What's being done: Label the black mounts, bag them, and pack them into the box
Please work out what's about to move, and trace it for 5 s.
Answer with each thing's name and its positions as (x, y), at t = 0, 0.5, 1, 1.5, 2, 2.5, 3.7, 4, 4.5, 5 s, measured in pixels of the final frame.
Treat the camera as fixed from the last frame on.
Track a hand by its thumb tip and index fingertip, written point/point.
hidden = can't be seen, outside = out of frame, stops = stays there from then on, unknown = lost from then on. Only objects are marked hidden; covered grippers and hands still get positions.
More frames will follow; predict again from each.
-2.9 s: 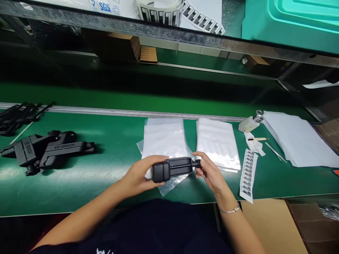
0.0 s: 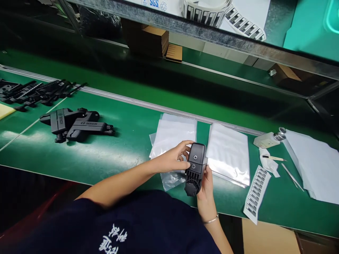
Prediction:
black plastic mount: (195, 168) (196, 165) (188, 163) (174, 165) (175, 159) (185, 156) (185, 159) (181, 158) (181, 164) (180, 164)
strip of barcode labels: (256, 193) (256, 193) (256, 193) (256, 193) (256, 193) (259, 196) (252, 193) (250, 192) (249, 195) (249, 195)
small barcode sticker: hidden hidden hidden hidden hidden hidden hidden (248, 196) (185, 168) (184, 167)
left hand: (191, 164)/(196, 144) (185, 173)/(193, 143) (172, 153)/(179, 154) (174, 143)/(181, 146) (180, 142)/(180, 141) (210, 168)/(207, 165) (216, 192)/(222, 184) (173, 153)/(178, 144) (176, 165)/(182, 154) (176, 165)/(183, 154)
right hand: (205, 162)/(196, 158) (209, 171)/(207, 161) (206, 168)/(203, 167) (177, 177)/(183, 162) (264, 217)/(266, 221) (260, 222)/(261, 221) unknown

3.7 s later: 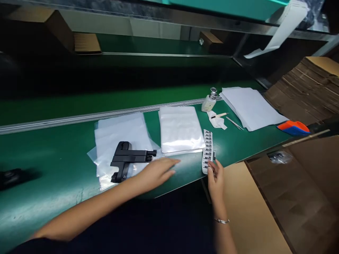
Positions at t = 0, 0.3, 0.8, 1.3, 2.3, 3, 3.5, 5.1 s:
black plastic mount: (129, 157) (129, 158) (130, 164) (129, 165) (138, 165) (141, 151) (149, 148) (139, 159)
small barcode sticker: hidden (197, 157) (140, 164) (139, 164) hidden (149, 157) (157, 152) hidden
left hand: (172, 170)/(178, 159) (118, 157)/(125, 145) (129, 167)/(134, 153) (128, 167)/(134, 152) (136, 175)/(141, 171) (122, 160)/(126, 148) (127, 180)/(137, 177) (119, 175)/(126, 172)

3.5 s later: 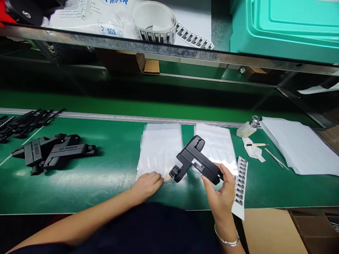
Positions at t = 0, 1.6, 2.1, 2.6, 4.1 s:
black plastic mount: (195, 160) (183, 167) (185, 173) (209, 188) (173, 167)
clear plastic bag: (160, 155) (159, 155) (161, 155) (160, 153) (192, 191)
left hand: (158, 182)/(164, 182) (153, 174)/(158, 174) (153, 164)/(154, 166) (163, 166)/(164, 171) (186, 182)/(202, 177)
right hand: (205, 176)/(220, 166) (197, 169)/(208, 156) (199, 172)/(208, 158) (214, 175)/(204, 161) (181, 178)/(177, 170)

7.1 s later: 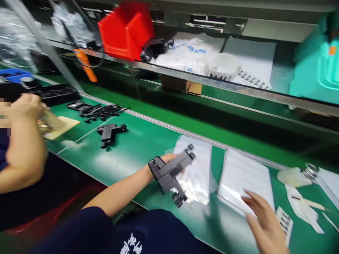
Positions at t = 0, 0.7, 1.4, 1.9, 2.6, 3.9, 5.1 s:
black plastic mount: (171, 173) (194, 179) (200, 178) (199, 188) (197, 179) (196, 175) (196, 173)
left hand: (183, 159)/(187, 166) (189, 173)/(189, 172) (190, 183)/(191, 167) (186, 190)/(196, 183) (185, 183)/(185, 165) (187, 164)/(191, 163) (187, 163)/(191, 161)
right hand: (234, 188)/(238, 174) (213, 196)/(211, 190) (212, 196)/(217, 182) (210, 203)/(218, 187) (222, 192)/(215, 193) (216, 185)/(215, 182) (220, 181)/(216, 177)

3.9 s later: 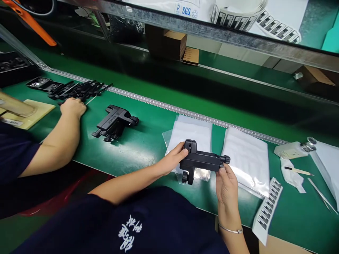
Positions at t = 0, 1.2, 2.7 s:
black plastic mount: (200, 161) (200, 159) (210, 169)
left hand: (189, 148)/(192, 146) (188, 149)/(192, 144) (201, 170)/(210, 143)

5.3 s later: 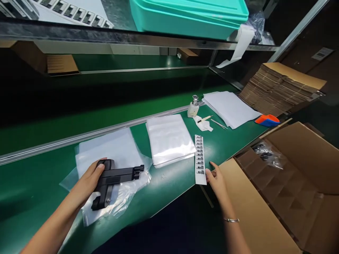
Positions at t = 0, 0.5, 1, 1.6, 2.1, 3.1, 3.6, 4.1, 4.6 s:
black plastic mount: (114, 178) (113, 177) (113, 177) (113, 177) (123, 183) (121, 184) (124, 182) (125, 183) (136, 167)
strip of barcode labels: (200, 159) (198, 168) (198, 167) (210, 149) stops
small barcode sticker: hidden hidden (202, 178) (219, 144) (128, 184) (126, 184) (127, 184) (129, 184) (140, 174)
left hand: (107, 161)/(109, 159) (192, 182)/(194, 170) (199, 180)/(200, 176) (160, 176)/(165, 162) (114, 185)/(119, 170) (116, 188)/(120, 171) (117, 198)/(126, 192) (120, 202)/(125, 192) (113, 180)/(115, 166)
right hand: (205, 171)/(209, 163) (202, 181)/(204, 174) (208, 182)/(207, 181) (214, 158)/(219, 149) (135, 176)/(139, 180) (129, 177)/(134, 181) (139, 180)/(135, 168) (141, 178)/(134, 169) (156, 175)/(153, 169)

